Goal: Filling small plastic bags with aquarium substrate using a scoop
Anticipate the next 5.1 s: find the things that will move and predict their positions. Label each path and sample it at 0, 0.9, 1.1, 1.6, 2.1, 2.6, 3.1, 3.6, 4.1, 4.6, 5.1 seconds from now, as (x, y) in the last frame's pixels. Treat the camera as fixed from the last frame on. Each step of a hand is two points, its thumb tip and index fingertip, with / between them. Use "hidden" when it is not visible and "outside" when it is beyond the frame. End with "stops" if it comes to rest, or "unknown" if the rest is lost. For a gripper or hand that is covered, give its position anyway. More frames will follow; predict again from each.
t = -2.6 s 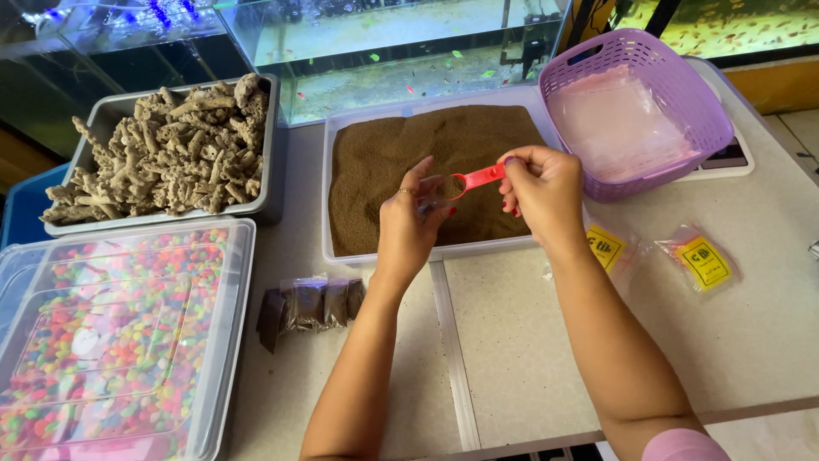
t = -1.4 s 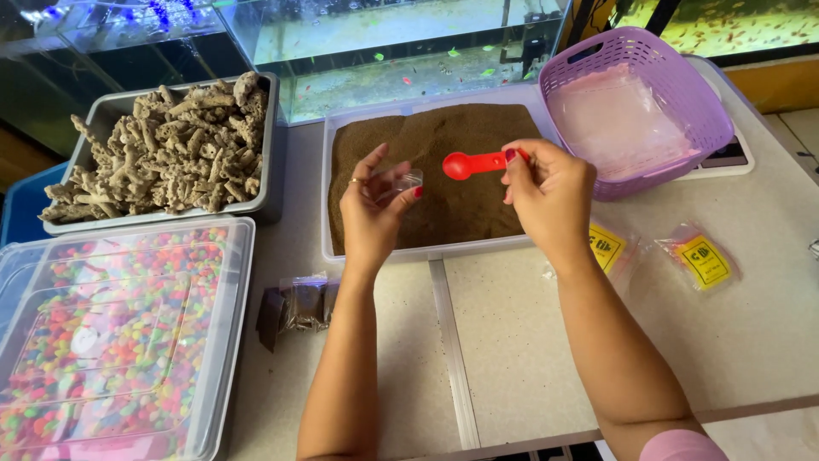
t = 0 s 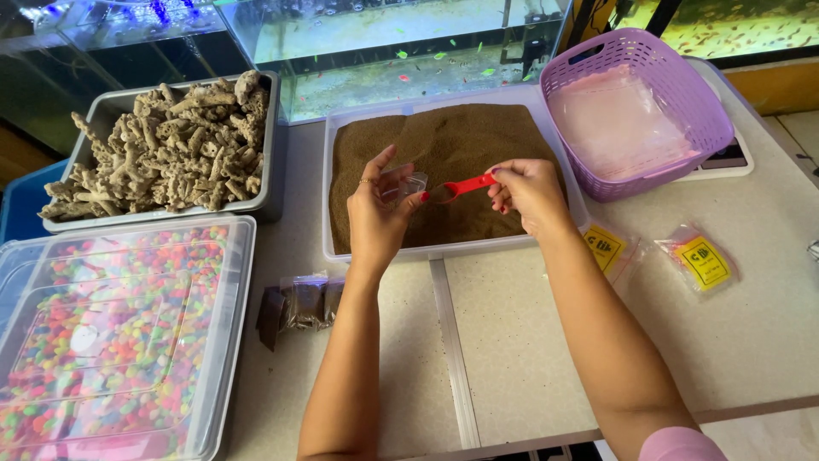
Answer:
red plastic scoop: (468, 184) (483, 178) (481, 180) (466, 185) (489, 167) (468, 228) stops
small clear zip bag: (403, 191) (437, 198) (439, 200) (435, 201) (410, 189) (409, 182) (449, 188) (446, 194) (446, 199) (450, 205) (449, 205)
left hand: (427, 194)/(391, 148) (459, 213)/(435, 160) (461, 213)/(440, 159) (459, 210)/(430, 157) (433, 191)/(396, 149) (433, 182)/(397, 150) (434, 177)/(417, 154) (436, 181)/(435, 183) (433, 183)/(432, 188) (444, 189)/(441, 193) (444, 191)/(438, 198)
right hand: (493, 173)/(488, 172) (515, 163)/(505, 160) (509, 168)/(498, 167) (485, 177)/(472, 176) (503, 163)/(494, 159) (457, 228)/(460, 198) (440, 211)/(441, 206) (440, 197)/(441, 180) (452, 187)/(454, 179) (451, 192)/(451, 184) (451, 195)/(451, 190)

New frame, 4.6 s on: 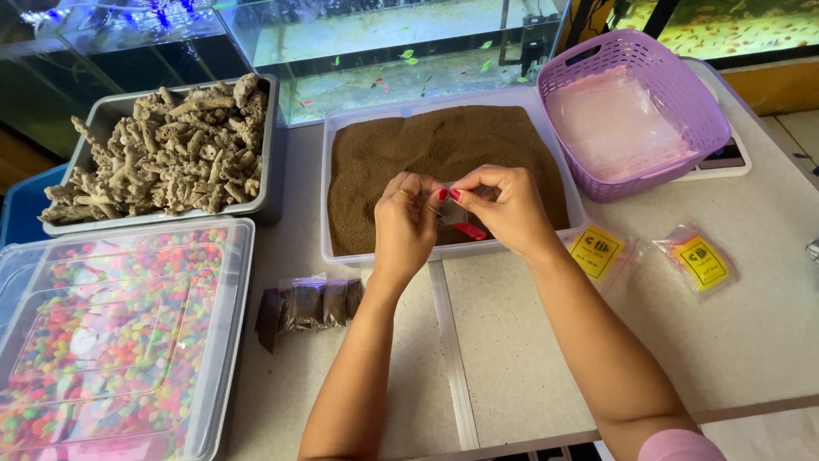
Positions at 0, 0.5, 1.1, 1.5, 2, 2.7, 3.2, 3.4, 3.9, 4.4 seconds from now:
small clear zip bag: (449, 207) (448, 208) (451, 212) (460, 212) (460, 212) (458, 210) (458, 201) (463, 195) (377, 220) (346, 301)
left hand: (443, 191)/(440, 195) (443, 193)/(437, 200) (447, 192)/(440, 199) (455, 196)/(454, 201) (455, 193)/(451, 196) (456, 194)/(448, 200) (482, 213)/(461, 198) (476, 213)/(455, 203) (382, 232)/(377, 227) (354, 300)/(334, 289)
right hand: (450, 195)/(450, 187) (451, 197)/(451, 192) (454, 204)/(455, 202) (461, 202)/(462, 200) (460, 196)/(457, 190) (461, 189)/(460, 183) (468, 181)/(469, 173) (481, 167)/(486, 150) (532, 148)/(525, 136) (526, 150)/(523, 139)

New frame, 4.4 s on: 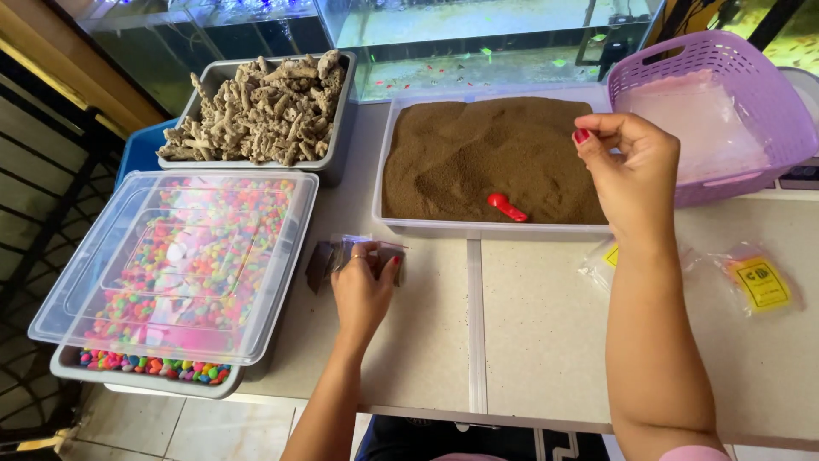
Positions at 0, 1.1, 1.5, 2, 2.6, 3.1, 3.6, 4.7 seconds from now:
small clear zip bag: hidden hidden hidden hidden (674, 280) (686, 270) (728, 263) (485, 171)
left hand: (395, 261)/(379, 249) (419, 264)/(417, 253) (452, 222)/(454, 224) (486, 255)/(489, 254) (489, 265)/(488, 262) (483, 260)/(483, 259) (481, 256)/(484, 252) (490, 157)/(486, 162)
right hand: (579, 134)/(577, 123) (629, 117)/(631, 109) (744, 180)/(731, 172) (673, 268)/(669, 268) (668, 274)/(670, 266) (691, 280)/(692, 286) (743, 273)/(740, 268) (484, 175)/(486, 175)

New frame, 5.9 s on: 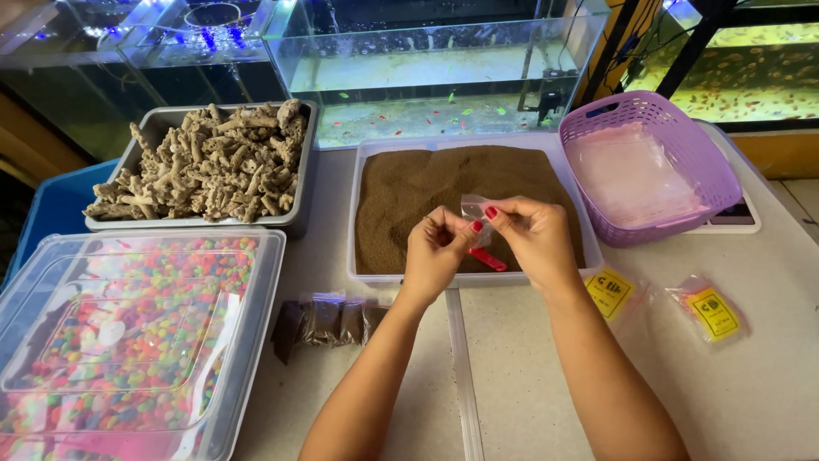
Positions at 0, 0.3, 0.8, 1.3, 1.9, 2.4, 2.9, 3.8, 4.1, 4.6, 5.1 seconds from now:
small clear zip bag: (477, 218) (479, 229) (480, 234) (475, 246) (482, 236) (478, 234) (480, 236) (475, 235) stops
left hand: (481, 224)/(474, 230) (496, 231)/(492, 217) (484, 227)/(480, 227) (474, 222)/(472, 220) (481, 223)/(468, 207) (483, 229)/(476, 226) (503, 234)/(492, 230) (471, 216)/(467, 218) (474, 219)/(461, 224) (479, 222)/(467, 223) (474, 215)/(471, 214)
right hand: (485, 208)/(485, 206) (485, 215)/(489, 218) (488, 210)/(487, 205) (474, 224)/(474, 211) (482, 221)/(487, 224) (476, 216)/(477, 211) (485, 213)/(487, 216) (465, 230)/(469, 218) (473, 224)/(472, 216) (475, 225)/(482, 222) (480, 218)/(483, 211)

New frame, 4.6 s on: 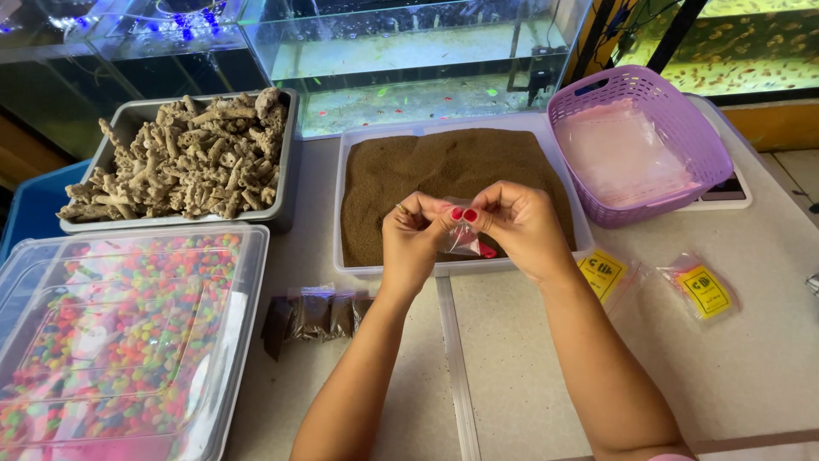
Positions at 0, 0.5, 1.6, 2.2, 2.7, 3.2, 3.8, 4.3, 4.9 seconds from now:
small clear zip bag: (462, 230) (460, 225) (456, 220) (466, 209) (458, 210) (453, 205) (449, 201) (456, 202) (465, 210)
left hand: (466, 209)/(453, 210) (459, 202)/(457, 200) (463, 202)/(460, 205) (447, 196)/(441, 190) (461, 209)/(451, 204) (441, 211)/(443, 202) (459, 215)/(460, 209) (484, 228)/(470, 205) (448, 207)/(447, 198)
right hand: (462, 212)/(469, 208) (467, 204)/(469, 197) (457, 208)/(458, 200) (468, 212)/(479, 205) (461, 215)/(466, 211) (467, 220)/(451, 207) (468, 214)/(465, 201) (480, 200)/(474, 195) (483, 199)/(478, 192)

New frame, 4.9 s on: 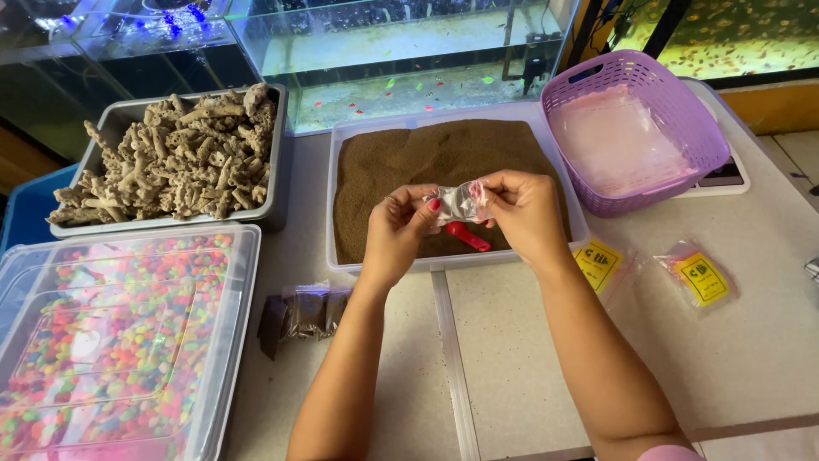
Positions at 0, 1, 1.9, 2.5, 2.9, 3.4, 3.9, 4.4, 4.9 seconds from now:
red plastic scoop: (468, 237) (468, 237) (465, 233) (463, 218) (441, 215) (462, 205) (457, 214) (457, 206) (477, 188)
small clear zip bag: (458, 204) (447, 216) (415, 203) (405, 198) (401, 197) (402, 198) (403, 201) (403, 205) (422, 210)
left hand: (440, 201)/(439, 192) (472, 239)/(461, 194) (441, 215)/(420, 187) (432, 210)/(407, 183) (429, 208)/(402, 181) (430, 211)/(403, 183) (427, 216)/(405, 185) (427, 220)/(406, 191) (441, 228)/(423, 197)
right hand: (476, 192)/(471, 184) (462, 203)/(465, 200) (469, 247)/(469, 225) (472, 219)/(470, 211) (447, 210)/(443, 207) (476, 192)/(470, 190) (475, 201)/(468, 204) (488, 190)/(482, 189) (513, 170)/(507, 170)

